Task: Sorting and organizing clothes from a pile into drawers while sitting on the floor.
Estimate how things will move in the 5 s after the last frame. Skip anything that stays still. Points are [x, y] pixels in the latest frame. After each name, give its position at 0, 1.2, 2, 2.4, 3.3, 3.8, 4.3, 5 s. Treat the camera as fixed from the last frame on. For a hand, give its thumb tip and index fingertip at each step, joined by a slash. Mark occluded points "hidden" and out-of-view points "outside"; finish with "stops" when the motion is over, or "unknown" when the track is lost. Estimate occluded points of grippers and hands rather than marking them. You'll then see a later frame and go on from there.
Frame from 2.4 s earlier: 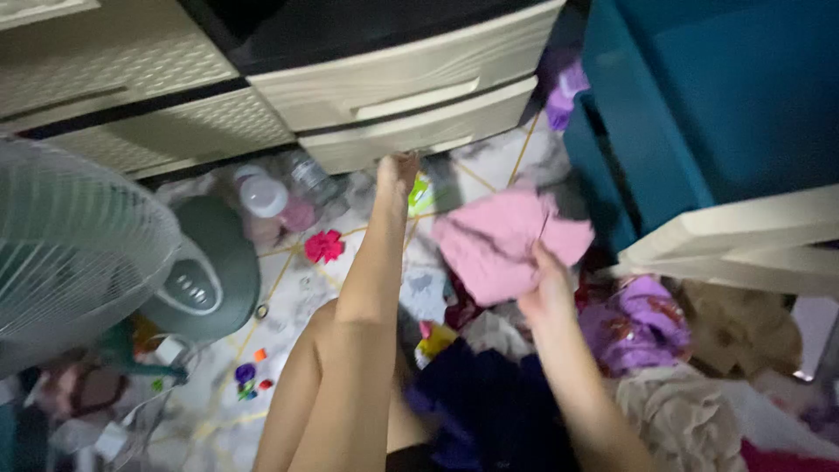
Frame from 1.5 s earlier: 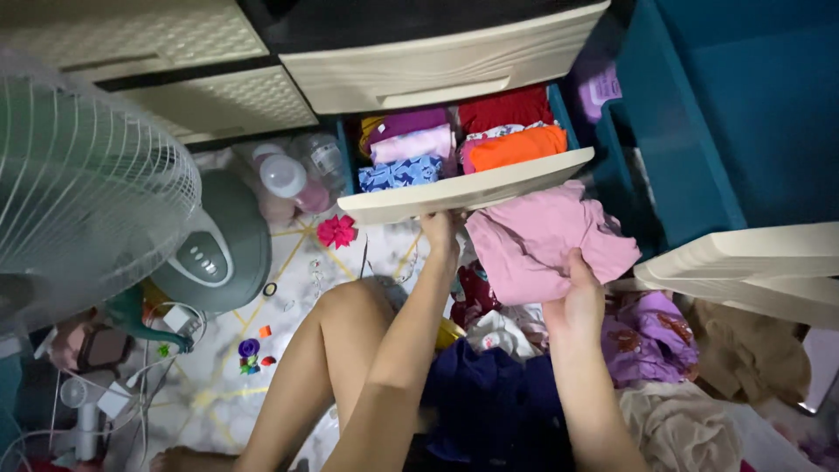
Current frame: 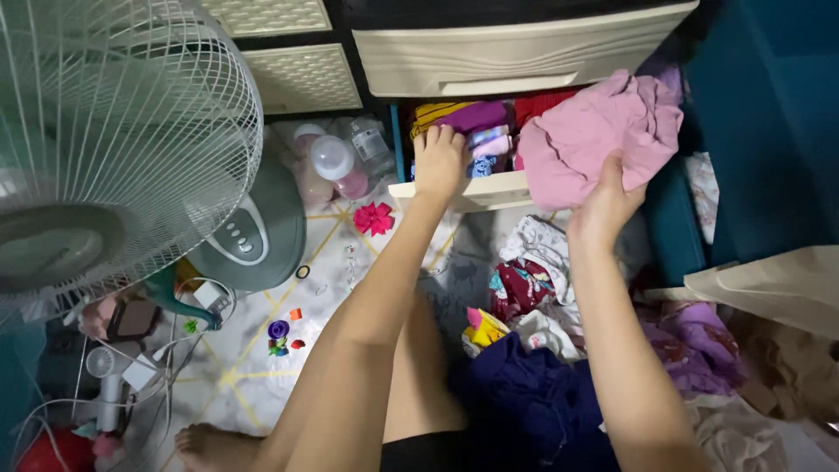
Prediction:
folded pink garment: [599, 138] [482, 120] [450, 148] [462, 150] [455, 159] [461, 155] [464, 130] [460, 112]
teal drawer with cream front: [511, 177] [511, 177] [511, 177] [511, 177] [511, 177] [511, 177] [511, 177] [518, 148]
left hand: [468, 154]/[457, 141] [459, 148]/[458, 135] [459, 167]/[453, 147] [424, 145]/[426, 140] [466, 108]/[455, 121] [459, 152]/[437, 159] [449, 147]/[436, 123] [496, 191]/[478, 122]
right hand: [612, 151]/[634, 133] [470, 144]/[444, 117] [438, 138]/[449, 152] [438, 169]/[455, 174] [439, 138]/[442, 141] [449, 134]/[465, 132] [475, 148]/[487, 126] [549, 175]/[620, 154]

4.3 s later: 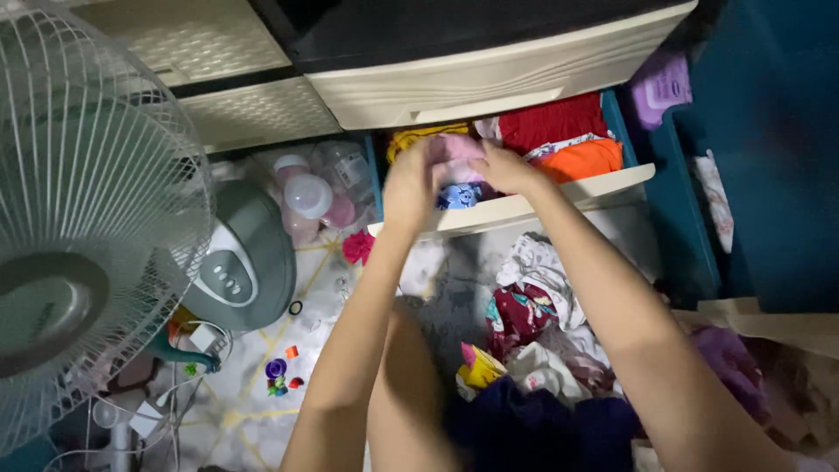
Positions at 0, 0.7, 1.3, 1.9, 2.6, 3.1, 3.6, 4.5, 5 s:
teal drawer with cream front: [505, 184] [519, 180] [516, 213] outside stops
light blue garment: [452, 308] [452, 308] [452, 308] [452, 308] [452, 308] [452, 308] [545, 295] [382, 241] [481, 304]
left hand: [440, 171]/[426, 145] [494, 212]/[469, 143] [515, 248]/[490, 187] [508, 456]/[538, 431] outside [562, 452]/[582, 431] [627, 387]/[639, 350] [282, 432]/outside [491, 369]/[497, 381]
right hand: [470, 163]/[482, 138] [550, 190]/[625, 165] outside/[574, 435] outside [603, 416]/[608, 407] unknown

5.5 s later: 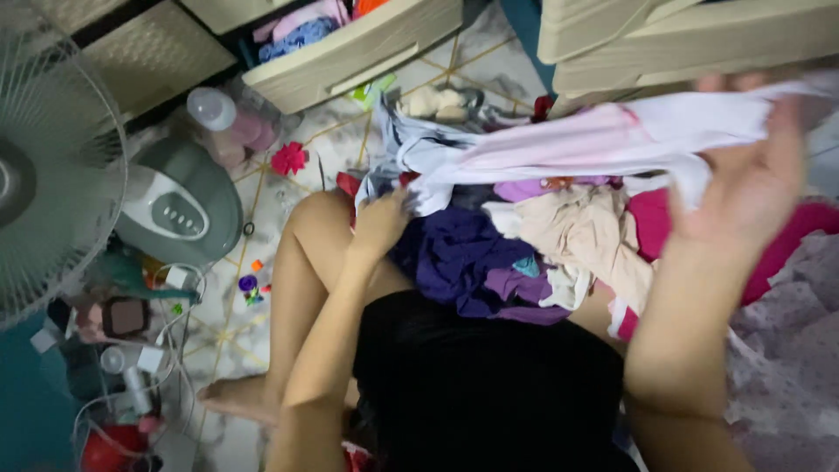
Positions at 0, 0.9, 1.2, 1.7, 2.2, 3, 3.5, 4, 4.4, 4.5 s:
light blue garment: [400, 151] [404, 117] [460, 122] [564, 156] [405, 136] stops
red and white garment: [603, 138] [494, 166] [483, 202] [571, 249] [502, 262] [425, 207] [518, 226] stops
dark gray garment with white stripes: [540, 184] [540, 184] [540, 184] [540, 184] [540, 184] [540, 184] [547, 167] [496, 119] [570, 222] [571, 230]
white dotted garment with red panel: hidden hidden hidden hidden hidden [501, 247] [513, 275] stops
left hand: [410, 219]/[404, 190] [375, 172]/[378, 144] [428, 194]/[437, 148] [453, 252]/[470, 204] [491, 236]/[503, 203] [416, 283]/[414, 268] [469, 195]/[471, 184] [207, 104]/[248, 138] [434, 182]/[415, 122] [509, 230]/[525, 161]
right hand: [772, 113]/[760, 99] [665, 124]/[663, 126] [498, 187]/[507, 132] [660, 186]/[668, 184] [569, 255]/[569, 198] [613, 265]/[619, 248] [593, 230]/[601, 216] [721, 205]/[724, 181] [640, 210]/[616, 200] [616, 209]/[581, 205]

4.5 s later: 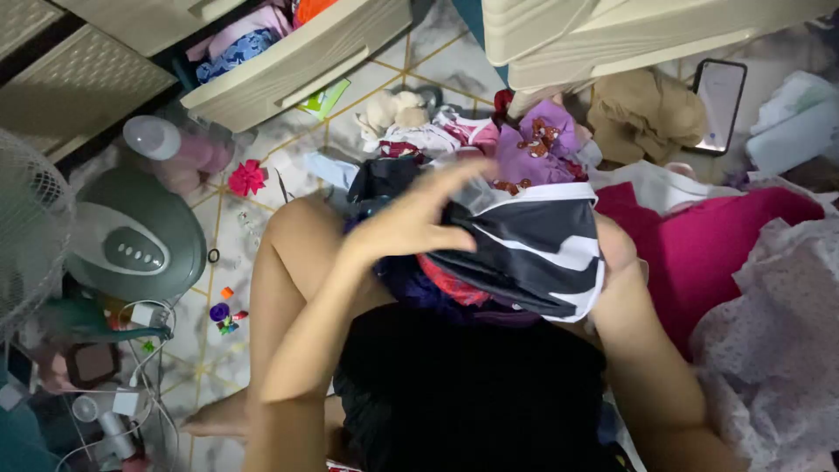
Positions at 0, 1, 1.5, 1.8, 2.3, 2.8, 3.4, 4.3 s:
red and white garment: [450, 282] [533, 229] [514, 239] [510, 242] [475, 252] [483, 261] [483, 263] [474, 251]
dark gray garment with white stripes: [518, 249] [482, 214] [482, 211] [486, 216] [476, 207] [468, 219] [460, 222] [450, 204]
left hand: [471, 240]/[479, 169] [460, 197]/[465, 187] [464, 224]/[487, 190] [461, 219]/[461, 184] [453, 222]/[428, 193] [463, 241]/[443, 220] [471, 245]/[447, 212] [436, 206]/[433, 183]
right hand: [577, 203]/[543, 203] [573, 180]/[549, 174] [495, 262]/[493, 212] [510, 215]/[502, 197] [466, 244]/[478, 194] [503, 233]/[504, 205] [511, 231]/[500, 200] [496, 225]/[479, 193]

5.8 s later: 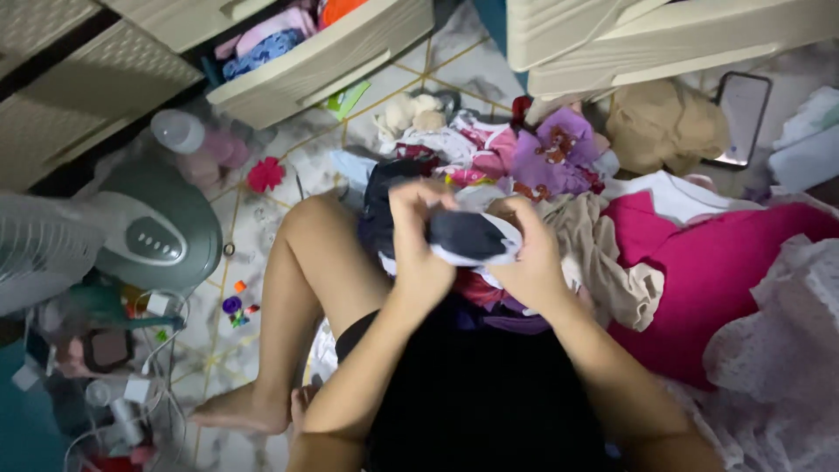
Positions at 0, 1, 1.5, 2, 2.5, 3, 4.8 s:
red and white garment: [496, 262] [503, 278] [480, 217] [492, 271] [485, 279] [472, 273] [682, 212]
dark gray garment with white stripes: [465, 236] [463, 247] [491, 269] [463, 232] [467, 245] [449, 230] [393, 170]
left hand: [469, 221]/[436, 196] [465, 236]/[447, 210] [499, 294]/[495, 266] [457, 224]/[424, 196] [457, 235]/[451, 216] [439, 300]/[473, 253] [243, 124]/[257, 85]
right hand: [476, 256]/[488, 215] [507, 276]/[505, 249] [520, 209]/[539, 203] [493, 248]/[486, 219] [505, 298]/[483, 272] [497, 235]/[486, 206] outside/[823, 163]

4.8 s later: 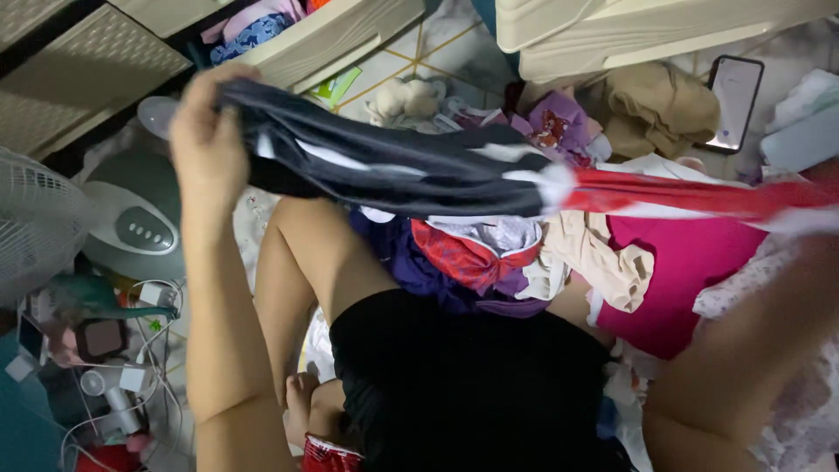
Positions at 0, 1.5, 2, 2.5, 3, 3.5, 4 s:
red and white garment: [682, 199] [528, 158] stops
dark gray garment with white stripes: [387, 160] [451, 157] stops
white dotted garment with red panel: [478, 249] [455, 198] [374, 176] [415, 131] [377, 217] [401, 228] [400, 235]
left hand: [233, 114]/[246, 74] [398, 194]/[397, 203] [264, 168]/[309, 128] [267, 158]/[329, 95] [240, 224]/[255, 201] [332, 253]/[312, 224] [320, 264]/[324, 250]
right hand: outside/[827, 147] [549, 190]/[517, 151] [543, 223]/[540, 204] [446, 203]/[450, 179] [498, 226]/[494, 214] [484, 280]/[483, 265] [493, 285]/[489, 271]

